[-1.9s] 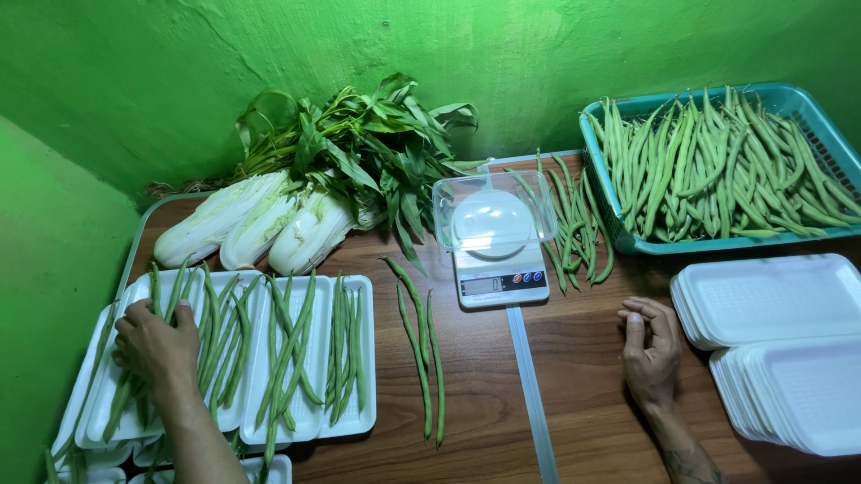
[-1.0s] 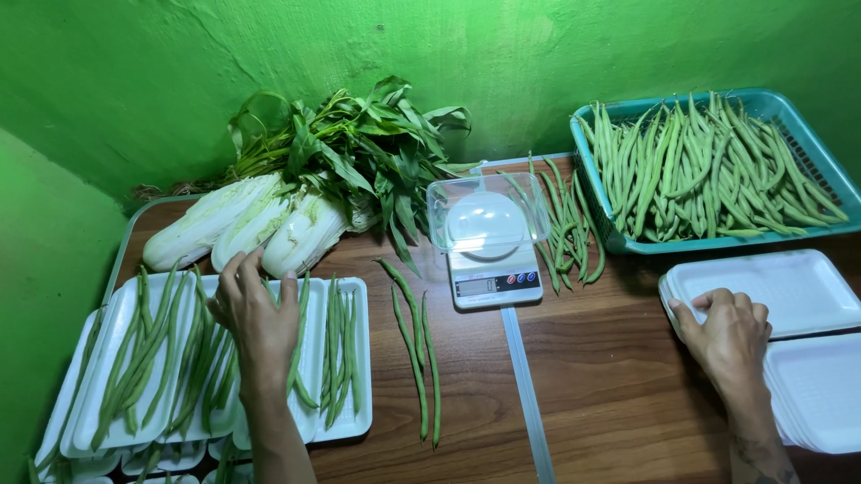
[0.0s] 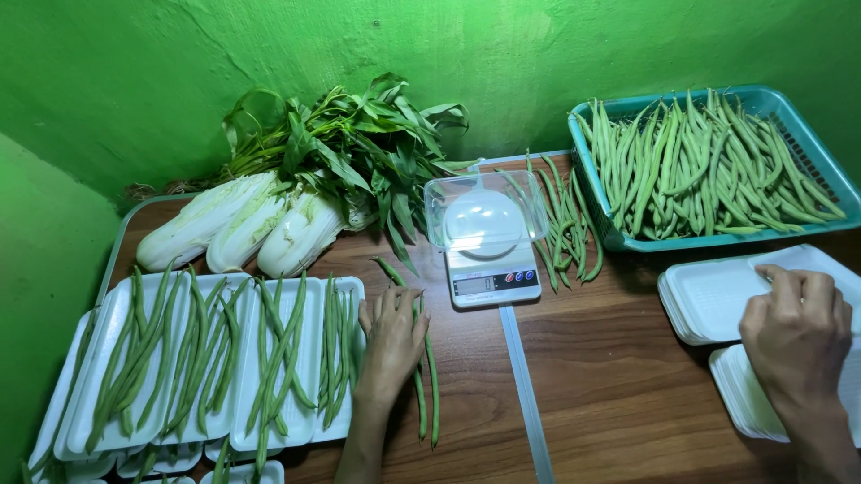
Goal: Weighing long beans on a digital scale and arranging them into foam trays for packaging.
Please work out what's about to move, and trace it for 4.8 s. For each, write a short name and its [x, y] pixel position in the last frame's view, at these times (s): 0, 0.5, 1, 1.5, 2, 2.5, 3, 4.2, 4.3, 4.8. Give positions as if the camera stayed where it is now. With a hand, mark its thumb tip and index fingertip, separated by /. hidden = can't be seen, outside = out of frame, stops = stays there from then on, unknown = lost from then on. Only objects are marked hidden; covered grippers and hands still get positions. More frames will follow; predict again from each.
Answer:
empty white foam tray: [794, 282] [640, 354] [531, 395] [537, 381] [534, 363] stops
slender green bean: [433, 370] [433, 370] [433, 370] [433, 370] [434, 395] [453, 330] [533, 239] [494, 207] stops
curved green bean: [397, 277] [397, 277] [397, 277] [397, 277] [397, 277] [397, 277] [397, 277] [397, 277] [397, 277] [406, 245]
left hand: [426, 315]/[420, 292] [437, 318]/[432, 298] [478, 361]/[470, 323] [540, 436]/[542, 347] [429, 308]/[418, 298] [467, 282]/[467, 281] [507, 279]/[514, 274] [386, 262]/[394, 249] [389, 260]/[397, 248] [382, 258]/[365, 229]
right hand: [783, 301]/[768, 269] [606, 396]/[579, 381] [671, 303]/[698, 279] [659, 306]/[669, 287] [584, 333]/[586, 309] [509, 277]/[498, 254] [565, 229]/[557, 224] [509, 220]/[513, 201] [484, 230]/[488, 210] [407, 292]/[410, 267]

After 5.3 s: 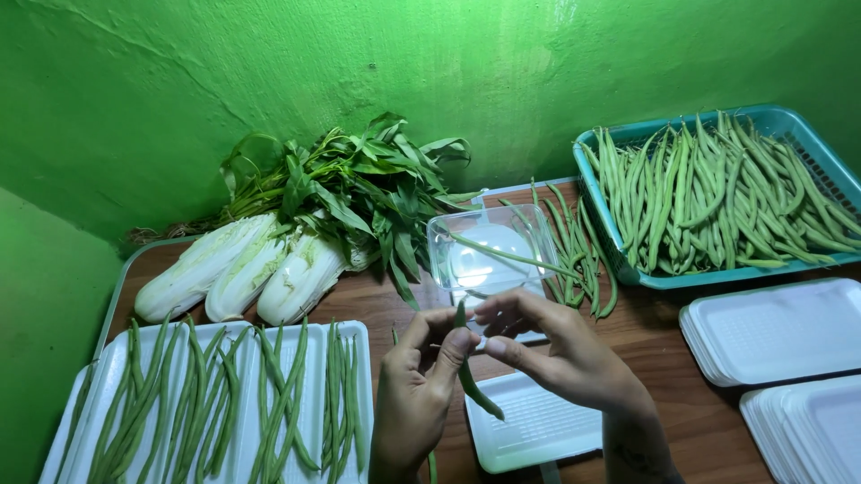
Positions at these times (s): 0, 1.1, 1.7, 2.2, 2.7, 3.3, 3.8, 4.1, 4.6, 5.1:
curved green bean: [465, 370] [484, 310] [498, 264] stops
long green bean: [432, 464] [432, 464] [432, 464] [420, 370] [486, 316] [575, 288] [491, 291] [508, 252] [517, 260] [517, 260]
left hand: [469, 333]/[475, 319] [437, 331]/[442, 305] [411, 325]/[397, 287] [396, 321]/[384, 286] [476, 337]/[482, 334] [461, 345]/[470, 325] [429, 327]/[413, 294] [429, 327]/[412, 286] [436, 329]/[421, 291] [436, 331]/[423, 294]
right hand: [485, 353]/[472, 328] [526, 313]/[520, 299] [455, 313]/[457, 307] [420, 364]/[429, 352] [487, 362]/[488, 326] [656, 251]/[672, 245] [521, 307]/[506, 288] [521, 248]/[525, 226] [609, 199]/[655, 172] [678, 156]/[688, 163]

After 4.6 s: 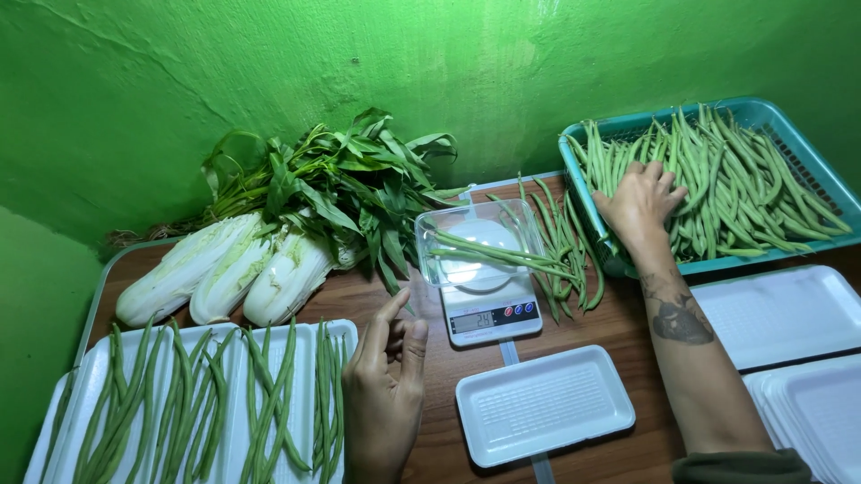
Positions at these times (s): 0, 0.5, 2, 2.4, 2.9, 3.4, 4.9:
green bean: hidden [675, 138] [472, 361] [488, 387] [495, 388] [566, 318] [500, 254]
thick green bean: hidden [678, 125] [390, 321] [411, 314] [411, 314] [411, 314] [421, 339]
green bean: hidden [671, 143] [394, 388] [396, 378] [398, 363] stops
green bean: hidden [673, 148] [378, 309] [384, 358] stops
left hand: [422, 328]/[406, 289] [422, 330]/[408, 293] [397, 335]/[378, 315] [459, 325]/[475, 322] [495, 333]/[506, 337] [509, 364]/[512, 375] [392, 329]/[391, 307]
right hand: [593, 193]/[637, 166] [660, 149]/[669, 157] [434, 314]/[421, 321] [451, 361]/[472, 378] [485, 330]/[476, 322] [634, 272]/[632, 267] [428, 361]/[427, 350]

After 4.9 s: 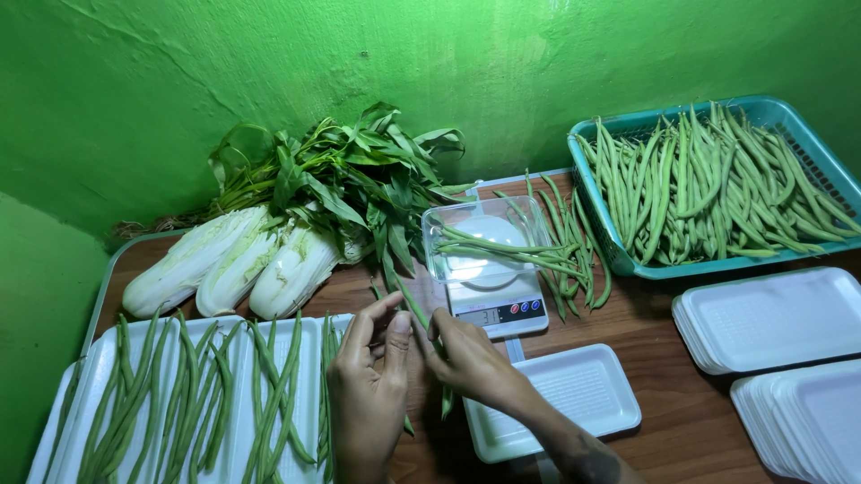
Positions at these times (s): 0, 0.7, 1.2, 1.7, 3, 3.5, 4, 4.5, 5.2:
thick green bean: [430, 333] [478, 376] [568, 303] [516, 288] [519, 239] stops
green bean: [406, 423] [406, 423] [406, 423] hidden [414, 355] [502, 406] [541, 324] [502, 331] [514, 257]
green bean: [375, 290] [375, 290] [375, 290] [375, 290] [414, 342] [531, 412] [497, 342] [435, 340] [481, 371]
left hand: [403, 322]/[401, 300] [466, 328]/[468, 306] [491, 355]/[500, 350] [428, 324]/[417, 288] [420, 332]/[417, 326] [521, 375]/[518, 351] [499, 361]/[501, 338] [440, 327]/[449, 318] [466, 333]/[499, 334]
right hand: [435, 355]/[435, 345] [493, 385]/[485, 337] [616, 279]/[615, 267] [580, 295]/[570, 275] [612, 278]/[606, 256] [497, 345]/[494, 332] [579, 288]/[583, 279] [548, 325]/[541, 302] [535, 296]/[535, 240]

